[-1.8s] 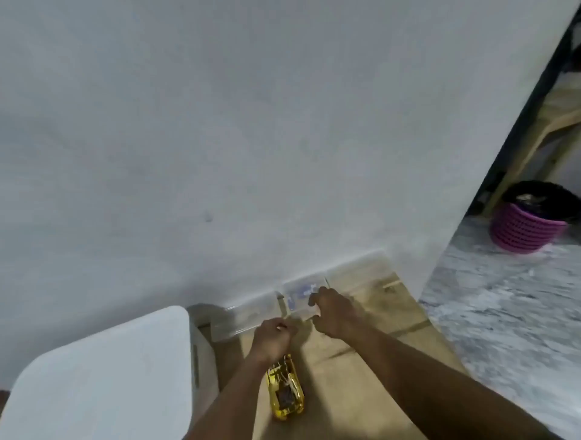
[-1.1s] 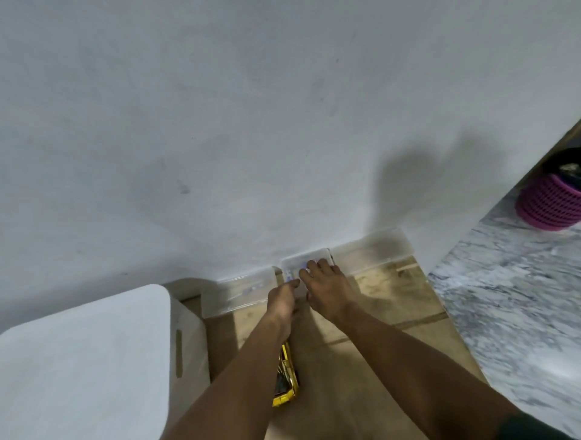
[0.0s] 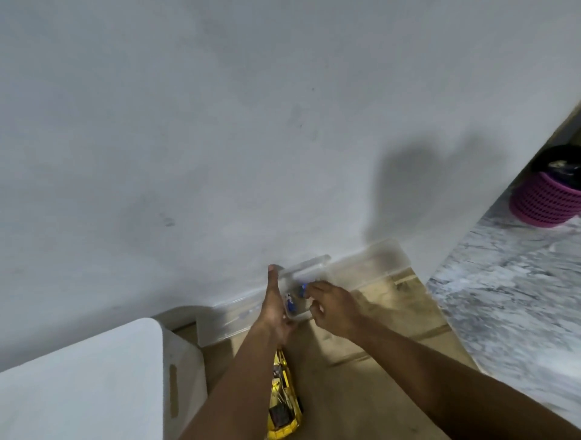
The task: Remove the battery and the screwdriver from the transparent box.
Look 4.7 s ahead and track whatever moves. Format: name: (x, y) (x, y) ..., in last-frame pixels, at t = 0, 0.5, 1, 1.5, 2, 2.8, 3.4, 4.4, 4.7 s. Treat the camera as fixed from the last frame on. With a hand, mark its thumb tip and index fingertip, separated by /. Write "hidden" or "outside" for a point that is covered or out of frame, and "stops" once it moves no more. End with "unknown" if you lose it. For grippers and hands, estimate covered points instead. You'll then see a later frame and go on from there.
blue batteries: (296, 296) (296, 296) (294, 296) (292, 297) (290, 297) (336, 305) hidden hidden hidden
left hand: (273, 262)/(296, 285) (274, 260)/(294, 285) (273, 267)/(295, 287) (271, 266)/(294, 288) (267, 264)/(293, 287) (284, 285)/(292, 293) (293, 303)/(289, 290) (301, 301)/(281, 281) (284, 301)/(280, 289)
right hand: (314, 304)/(306, 300) (296, 303)/(299, 286) (286, 304)/(291, 288) (287, 309)/(289, 307) (295, 309)/(288, 303) (308, 274)/(333, 283) (314, 306)/(305, 279) (319, 343)/(319, 327) (316, 344)/(312, 330)

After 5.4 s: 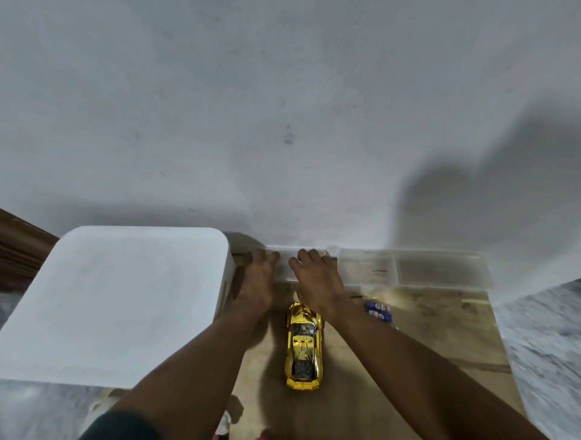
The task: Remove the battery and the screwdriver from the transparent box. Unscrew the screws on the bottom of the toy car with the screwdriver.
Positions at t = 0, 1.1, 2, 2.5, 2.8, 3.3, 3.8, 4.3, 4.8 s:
gold toy car: (304, 346) (304, 346) (304, 346) (304, 346) (304, 346) (304, 346) (309, 338) (264, 433) outside
clear-handled screwdriver: hidden hidden hidden (298, 273) (319, 286) (359, 284) (382, 342) outside outside
long transparent lidded box: (285, 266) (294, 263) (288, 263) (293, 263) (297, 265) (287, 271) stops
left hand: (279, 285)/(276, 257) (273, 267)/(280, 249) (277, 245)/(285, 242) (278, 246)/(286, 245) (277, 261)/(284, 249) (304, 307)/(298, 290) (328, 357)/(309, 313) outside/(269, 397) outside
right hand: (303, 290)/(296, 269) (307, 285)/(304, 280) (302, 268)/(300, 265) (307, 278)/(292, 262) (324, 289)/(317, 277) (369, 279)/(369, 273) (418, 322)/(397, 326) outside/(402, 438) outside

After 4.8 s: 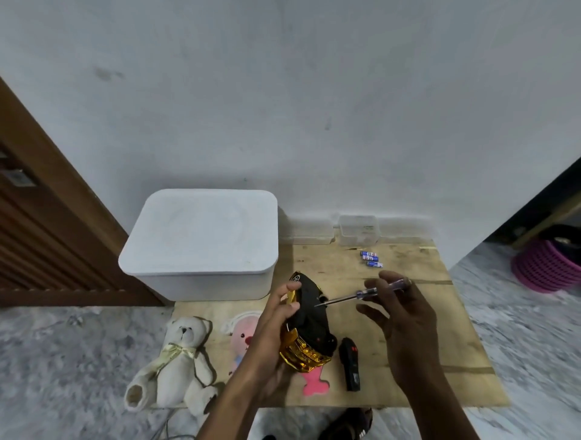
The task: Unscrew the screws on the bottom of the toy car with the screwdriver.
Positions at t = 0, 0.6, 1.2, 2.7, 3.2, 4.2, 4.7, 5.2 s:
gold toy car: (308, 322) (297, 322) (287, 325) (288, 322) (283, 324) (274, 319) (270, 312) (261, 309)
clear-handled screwdriver: (363, 294) (343, 292) (359, 287) (337, 294) (331, 291) (322, 280) (318, 279) (304, 282)
left hand: (301, 306)/(304, 288) (281, 325)/(288, 277) (268, 326)/(287, 290) (283, 329)/(293, 304) (280, 330)/(289, 302) (269, 326)/(277, 298) (268, 317)/(273, 290) (257, 314)/(264, 287)
right hand: (383, 281)/(376, 273) (358, 285)/(356, 270) (383, 283)/(377, 266) (324, 294)/(346, 258) (328, 287)/(355, 248) (323, 280)/(344, 242) (318, 277)/(341, 239) (310, 277)/(329, 240)

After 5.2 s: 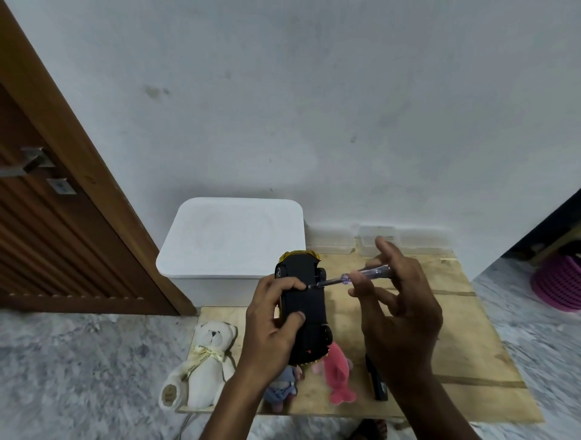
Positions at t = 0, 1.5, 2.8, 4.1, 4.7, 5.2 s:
clear-handled screwdriver: (352, 278) (351, 274) (366, 284) (358, 283) (351, 277) (347, 277)
left hand: (299, 312)/(306, 287) (301, 312)/(307, 288) (306, 310)/(309, 290) (303, 305)/(304, 285) (303, 300)/(308, 279) (298, 299)/(304, 278)
right hand: (357, 274)/(378, 238) (354, 271)/(374, 227) (372, 272)/(402, 247) (361, 278)/(385, 244) (352, 275)/(378, 239) (348, 274)/(374, 235)

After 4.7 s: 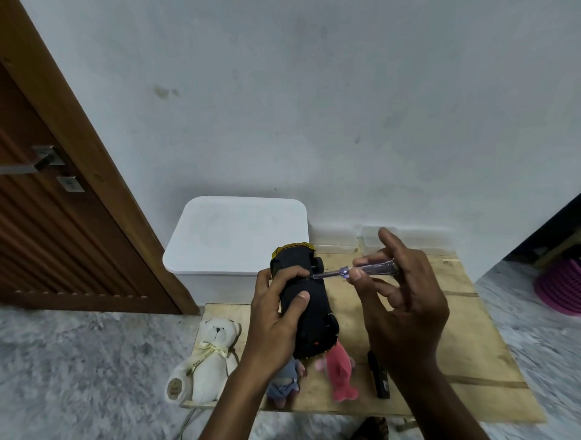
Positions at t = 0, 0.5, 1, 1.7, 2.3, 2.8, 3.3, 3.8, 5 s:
left hand: (307, 294)/(313, 274) (302, 293)/(309, 273) (304, 296)/(306, 272) (302, 298)/(304, 272) (305, 299)/(306, 273) (304, 299)/(299, 268) (291, 300)/(293, 268) stops
right hand: (356, 269)/(381, 234) (352, 268)/(378, 230) (351, 269)/(375, 225) (348, 269)/(376, 223) (352, 270)/(380, 224) (350, 275)/(380, 255) (354, 269)/(377, 244) (362, 270)/(377, 237) (358, 273)/(375, 231)

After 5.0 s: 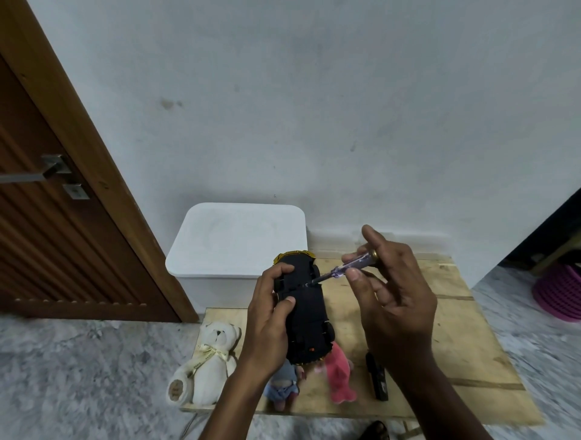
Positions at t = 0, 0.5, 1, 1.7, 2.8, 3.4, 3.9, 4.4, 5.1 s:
gold toy car: (302, 308) (301, 308) (299, 307) (297, 313) (297, 314) (297, 316) (293, 313) (291, 313) (288, 311)
clear-handled screwdriver: (344, 269) (344, 267) (339, 269) (337, 273) (336, 273) (330, 275) (326, 274) (324, 273) (323, 270)
left hand: (292, 299)/(292, 269) (290, 298)/(290, 268) (286, 297)/(287, 268) (284, 305)/(288, 274) (283, 307)/(287, 275) (282, 309)/(287, 277) (280, 306)/(285, 274) stops
right hand: (353, 269)/(366, 228) (350, 269)/(367, 225) (340, 274)/(357, 228) (338, 274)/(352, 225) (337, 277)/(351, 229) (329, 280)/(338, 237) (326, 276)/(335, 231) (329, 277)/(337, 226) (328, 272)/(333, 227)

